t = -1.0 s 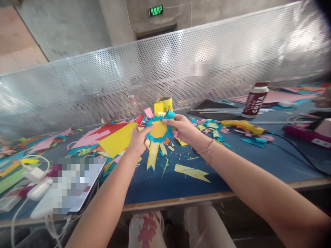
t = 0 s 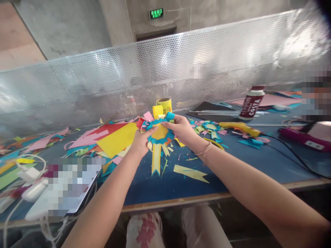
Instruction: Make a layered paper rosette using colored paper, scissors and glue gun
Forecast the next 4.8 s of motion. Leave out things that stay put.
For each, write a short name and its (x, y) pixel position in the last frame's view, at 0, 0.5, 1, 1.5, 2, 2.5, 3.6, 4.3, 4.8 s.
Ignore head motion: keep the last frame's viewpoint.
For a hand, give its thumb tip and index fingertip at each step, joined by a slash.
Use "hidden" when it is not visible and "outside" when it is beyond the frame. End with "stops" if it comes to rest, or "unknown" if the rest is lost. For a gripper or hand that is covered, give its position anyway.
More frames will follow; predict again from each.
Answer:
layered paper rosette with ribbon tails: (159, 132) (161, 126) (166, 134) (165, 134) (163, 134) (164, 131) (155, 122) (158, 131) (159, 133)
left hand: (160, 126)/(157, 124) (161, 130)/(160, 127) (164, 135)/(169, 127) (163, 133)/(167, 130) (164, 135)/(167, 131) (164, 134)/(166, 129) (156, 125)/(153, 124) (160, 126)/(155, 124) (159, 127)/(155, 127)
right hand: (161, 122)/(160, 121) (163, 129)/(162, 113) (170, 127)/(167, 115) (166, 130)/(164, 115) (168, 127)/(165, 119) (167, 129)/(165, 116) (163, 128)/(164, 102) (160, 126)/(161, 114) (158, 126)/(162, 114)

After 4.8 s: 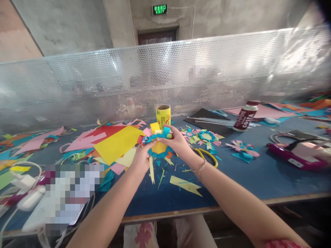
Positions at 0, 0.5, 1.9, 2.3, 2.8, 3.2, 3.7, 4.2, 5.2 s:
layered paper rosette with ribbon tails: (158, 145) (161, 144) (162, 145) (159, 144) (157, 151) (158, 149) (159, 146) (154, 138) (157, 139)
right hand: (158, 138)/(161, 125) (160, 137)/(164, 124) (159, 138)/(164, 122) (159, 139)/(164, 123) (156, 146)/(156, 130) (158, 143)/(159, 128) (160, 140)/(163, 128) (171, 125)/(171, 123) (166, 132)/(168, 123)

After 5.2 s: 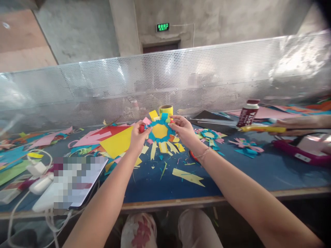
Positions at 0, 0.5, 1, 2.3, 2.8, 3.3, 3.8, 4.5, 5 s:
layered paper rosette with ribbon tails: (160, 132) (160, 131) (164, 141) (164, 146) (164, 145) (159, 137) (155, 132) (160, 132) (159, 137)
left hand: (152, 127)/(146, 123) (152, 128)/(150, 126) (159, 139)/(155, 131) (162, 140)/(159, 136) (161, 139)/(157, 132) (154, 136)/(151, 134) (151, 130)/(147, 129) (156, 135)/(150, 131) (153, 135)/(148, 132)
right hand: (168, 124)/(170, 118) (171, 121)/(166, 125) (168, 134)/(167, 132) (161, 138)/(162, 130) (161, 138)/(163, 130) (165, 129)/(169, 121) (165, 132)/(167, 128) (162, 136)/(167, 129) (168, 128)/(170, 129)

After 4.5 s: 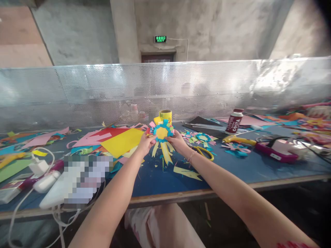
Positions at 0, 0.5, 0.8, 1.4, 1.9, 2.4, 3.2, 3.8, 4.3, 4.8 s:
layered paper rosette with ribbon tails: (162, 134) (160, 138) (163, 143) (163, 143) (164, 137) (163, 134) (165, 132) (155, 133) (158, 139) (157, 141)
left hand: (159, 136)/(152, 133) (156, 136)/(150, 134) (157, 139)/(153, 134) (159, 139)/(156, 134) (159, 138)/(157, 134) (157, 135)/(157, 134) (163, 137)/(160, 132) (153, 132)/(147, 133) (154, 138)/(149, 132) (154, 139)/(149, 129)
right hand: (164, 137)/(168, 131) (170, 130)/(171, 131) (168, 136)/(169, 132) (167, 140)/(167, 132) (169, 139)/(168, 134) (172, 138)/(166, 129) (168, 135)/(167, 127) (181, 148)/(177, 147) (186, 137)/(183, 136) (173, 153)/(170, 146)

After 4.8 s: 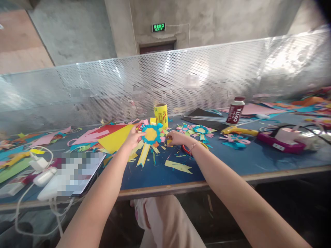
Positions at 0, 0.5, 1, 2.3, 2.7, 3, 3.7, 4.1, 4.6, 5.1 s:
layered paper rosette with ribbon tails: (151, 135) (150, 135) (149, 133) (151, 135) (149, 131) (146, 126) stops
small yellow paper strip: (169, 142) (169, 142) (169, 127) (175, 121) (169, 126) (163, 129) hidden hidden hidden hidden
left hand: (146, 134)/(142, 123) (146, 134)/(142, 125) (145, 133)/(140, 123) (147, 133)/(142, 123) (144, 131)/(139, 125) (142, 127)/(138, 122) stops
right hand: (168, 146)/(165, 140) (168, 146)/(164, 140) (167, 129)/(166, 125) (173, 122)/(171, 121) (166, 129)/(167, 126) (161, 131)/(162, 127) stops

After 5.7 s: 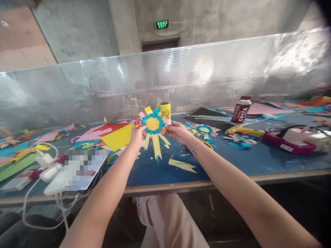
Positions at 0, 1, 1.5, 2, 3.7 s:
layered paper rosette with ribbon tails: (153, 125) (153, 124) (150, 126) (157, 140) (157, 140)
small yellow paper strip: hidden hidden (168, 124) (166, 126) (161, 129)
yellow hot glue gun: (245, 131) (245, 131) (245, 131) (245, 131) (249, 101)
left hand: (148, 124)/(141, 122) (149, 125)/(142, 122) (146, 125)/(140, 126) (152, 131)/(145, 128) (163, 129)/(160, 129)
right hand: (164, 128)/(164, 124) (164, 127)/(164, 124) (168, 125)/(170, 122) (166, 127)/(169, 124) (244, 110)/(259, 103)

